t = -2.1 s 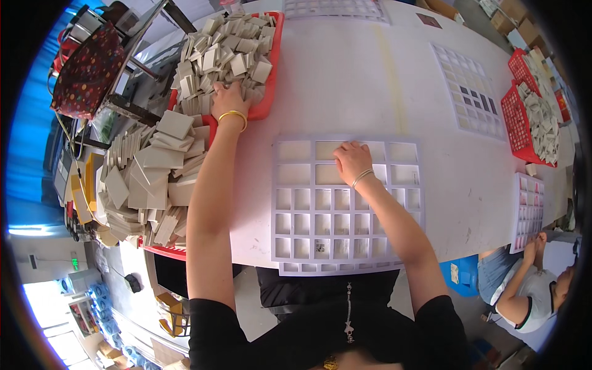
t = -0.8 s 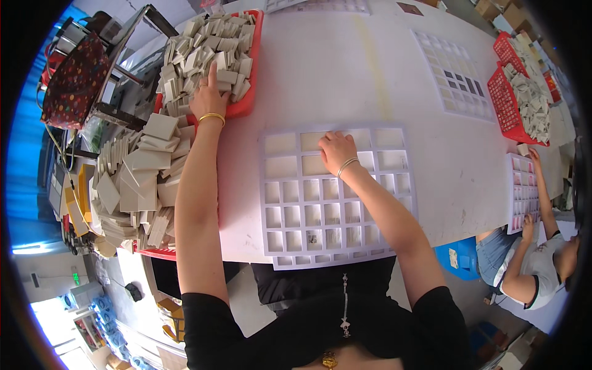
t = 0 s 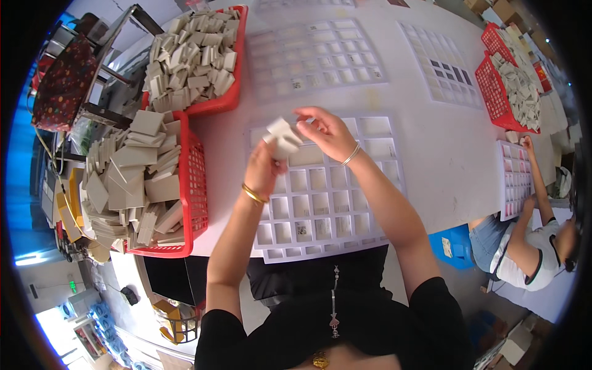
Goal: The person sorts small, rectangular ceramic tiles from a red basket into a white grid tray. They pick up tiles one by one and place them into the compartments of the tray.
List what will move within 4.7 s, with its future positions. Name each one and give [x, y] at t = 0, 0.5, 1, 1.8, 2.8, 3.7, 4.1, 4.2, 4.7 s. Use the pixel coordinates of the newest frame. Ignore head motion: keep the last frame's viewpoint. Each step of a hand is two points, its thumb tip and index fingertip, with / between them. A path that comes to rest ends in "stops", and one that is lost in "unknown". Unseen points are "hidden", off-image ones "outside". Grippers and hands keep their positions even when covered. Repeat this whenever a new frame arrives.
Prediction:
white grid tray: [326, 179] [326, 179] [326, 179] [326, 179] [326, 179] [326, 180] [369, 177] [409, 177] [448, 177]
small ceramic tile: [285, 135] [296, 174] [319, 178] hidden [319, 176] [319, 176] [319, 176] hidden hidden
small ceramic tile: [280, 139] [284, 185] [300, 180] [298, 178] [298, 178] [298, 178] [298, 178] hidden hidden
small ceramic tile: [281, 142] [284, 189] [283, 191] [280, 195] [321, 201] [320, 200] [320, 200] hidden hidden
small ceramic tile: [280, 146] [284, 193] [281, 193] [276, 195] [302, 204] [300, 203] [300, 203] hidden hidden
left hand: [268, 136]/[279, 134] [272, 181]/[279, 178] [295, 176]/[290, 171] [277, 187]/[274, 183] [298, 202]/[299, 197] [257, 217]/[247, 207] [308, 220]/[291, 204] [356, 216]/[338, 194] [330, 218]/[328, 200]
right hand: [300, 131]/[298, 125] [302, 176]/[304, 172] [324, 175]/[324, 167] [306, 190]/[303, 184] [325, 201]/[325, 195] [395, 197]/[407, 186] [448, 193]/[448, 191] [474, 193]/[473, 194] [477, 169]/[487, 162]

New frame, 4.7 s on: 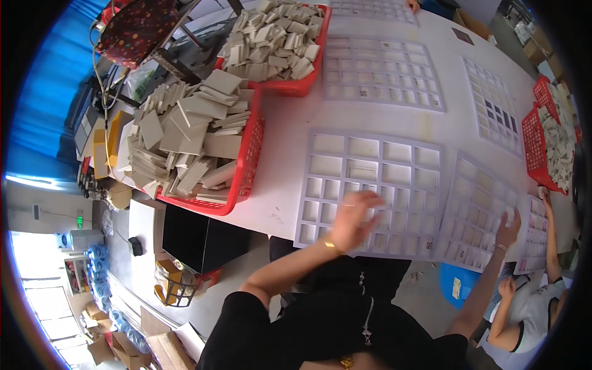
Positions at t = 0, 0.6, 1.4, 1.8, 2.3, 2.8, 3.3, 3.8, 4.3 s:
white grid tray: [479, 213] [538, 228] stops
large rectangular ceramic tile: hidden [213, 170] [405, 144] [373, 142] [364, 147] stops
large rectangular ceramic tile: hidden [208, 175] [359, 171] stops
small ceramic tile: hidden hidden hidden hidden hidden hidden [285, 57] [349, 161] [372, 194]
small ceramic tile: hidden hidden hidden hidden hidden hidden [283, 58] [342, 163] [337, 187]
left hand: [371, 216]/[376, 198] [209, 184]/[201, 176] [349, 166]/[348, 161] [352, 169]/[355, 165] [351, 184]/[357, 182] [309, 70]/[290, 57] [298, 63]/[285, 53] [341, 143]/[348, 153] [340, 188]/[338, 182]
right hand: [506, 212]/[516, 208] [269, 182]/[263, 167] [410, 151]/[418, 140] [379, 145]/[383, 135] [374, 150]/[374, 142] [372, 158]/[369, 153] [372, 158]/[368, 154] [355, 162]/[357, 149] [374, 187]/[373, 183]

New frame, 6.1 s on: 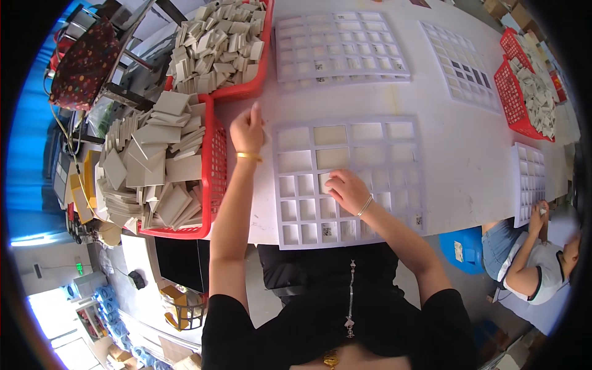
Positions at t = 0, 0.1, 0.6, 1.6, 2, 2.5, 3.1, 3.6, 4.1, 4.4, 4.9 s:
small ceramic tile: hidden hidden hidden [307, 205] [307, 207] [307, 211] [309, 202] [309, 202] [309, 201] [313, 202] [321, 204]
left hand: [258, 109]/[262, 122] [247, 77]/[244, 81] [220, 76]/[217, 69] [300, 201]/[305, 185] [311, 201]/[318, 183] [308, 196]/[318, 181] [308, 190]/[318, 179] [307, 190]/[316, 180] [308, 189]/[319, 180] [317, 196]/[333, 181] [321, 198]/[335, 183]
right hand: [330, 191]/[330, 187] [333, 192]/[332, 190] [331, 191]/[333, 187] [331, 181]/[330, 184] [329, 185]/[329, 184] [334, 177]/[334, 176] [331, 181]/[331, 178] [331, 188]/[333, 188] [363, 177]/[367, 179] [353, 186]/[354, 188] [375, 163]/[375, 163]

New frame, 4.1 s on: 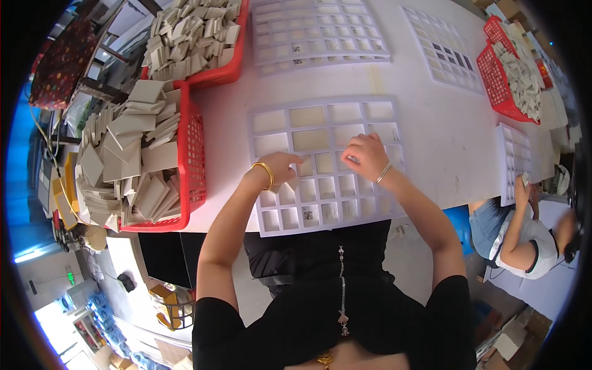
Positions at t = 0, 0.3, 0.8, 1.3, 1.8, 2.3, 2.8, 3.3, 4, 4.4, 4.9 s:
white grid tray: [329, 164] [329, 164] [329, 164] [329, 164] [329, 164] [329, 164] [329, 164] [329, 164] [449, 162] [470, 165] [470, 165]
small ceramic tile: [290, 184] [295, 185] [304, 187] [313, 189] [318, 180] [327, 188] [325, 189] [325, 189] hidden hidden hidden
left hand: [289, 172]/[300, 162] [299, 179]/[315, 163] [303, 180]/[317, 165] [307, 186]/[310, 179] [320, 180]/[316, 173] [316, 175]/[317, 168] [299, 200]/[309, 188] [268, 194]/[268, 174] [372, 172]/[373, 148] [271, 99]/[249, 85] [267, 97]/[254, 81]
right hand: [346, 157]/[349, 159] [336, 168]/[337, 169] [358, 143]/[358, 143] [441, 233]/[440, 229] [323, 191]/[322, 172] [331, 188]/[327, 178] [332, 193]/[329, 185] [357, 179]/[358, 161] [489, 164]/[504, 166] [408, 103]/[419, 89] [396, 88]/[401, 77]

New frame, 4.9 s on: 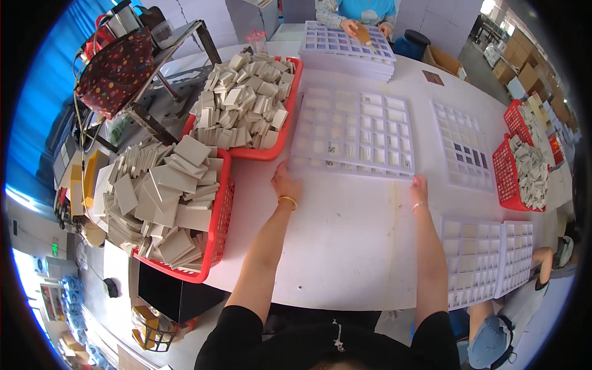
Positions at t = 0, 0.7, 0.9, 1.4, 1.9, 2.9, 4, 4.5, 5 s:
stack of white grid trays: [354, 132] [338, 249] [334, 248] [337, 253] stops
large rectangular ceramic tile: hidden hidden [178, 240] [179, 236] [274, 275] [331, 253] [332, 203] stops
large rectangular ceramic tile: hidden hidden hidden [176, 246] [273, 282] [327, 266] [327, 226] stops
left hand: [294, 180]/[285, 162] [255, 309]/[249, 293] [251, 306]/[251, 292] [181, 249]/[171, 239] [261, 283]/[260, 278] [318, 247]/[322, 249] [307, 237]/[317, 233] [310, 212]/[316, 209] [249, 140]/[227, 122]
right hand: [411, 185]/[417, 174] [407, 305]/[411, 295] [415, 299]/[419, 288] [376, 274]/[376, 264] [290, 291]/[290, 275] [343, 259]/[347, 249] [343, 197]/[343, 195] [339, 211]/[337, 210] [336, 214]/[336, 209]

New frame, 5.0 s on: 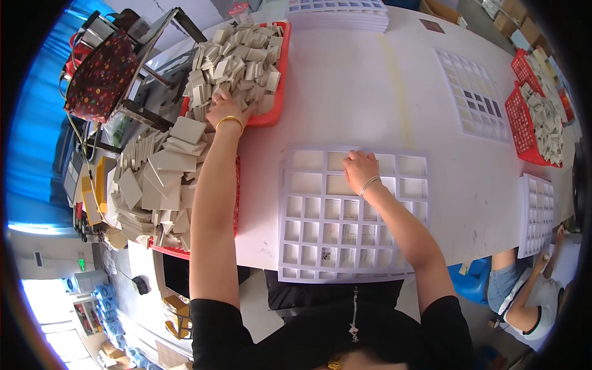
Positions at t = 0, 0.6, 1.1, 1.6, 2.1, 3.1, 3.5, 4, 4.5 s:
small ceramic tile: hidden hidden hidden [242, 85] [341, 170] [351, 208] stops
small ceramic tile: hidden hidden hidden [240, 88] [320, 170] [333, 208] stops
small ceramic tile: hidden hidden hidden hidden [318, 184] hidden hidden hidden [335, 228]
small ceramic tile: hidden hidden hidden hidden [316, 191] hidden hidden hidden [330, 229]
left hand: [249, 108]/[223, 94] [230, 100]/[221, 92] [262, 106]/[256, 96] [241, 86]/[237, 89] [318, 173]/[323, 172] [324, 207]/[337, 200] [321, 209]/[331, 199] [323, 214]/[331, 207] [335, 219]/[334, 214]
right hand: [350, 172]/[350, 167] [348, 172]/[348, 165] [352, 174]/[347, 164] [349, 173]/[347, 164] [341, 177]/[339, 165] [354, 203]/[351, 199] [353, 209]/[350, 202] [355, 218]/[351, 208] [339, 231]/[338, 218]

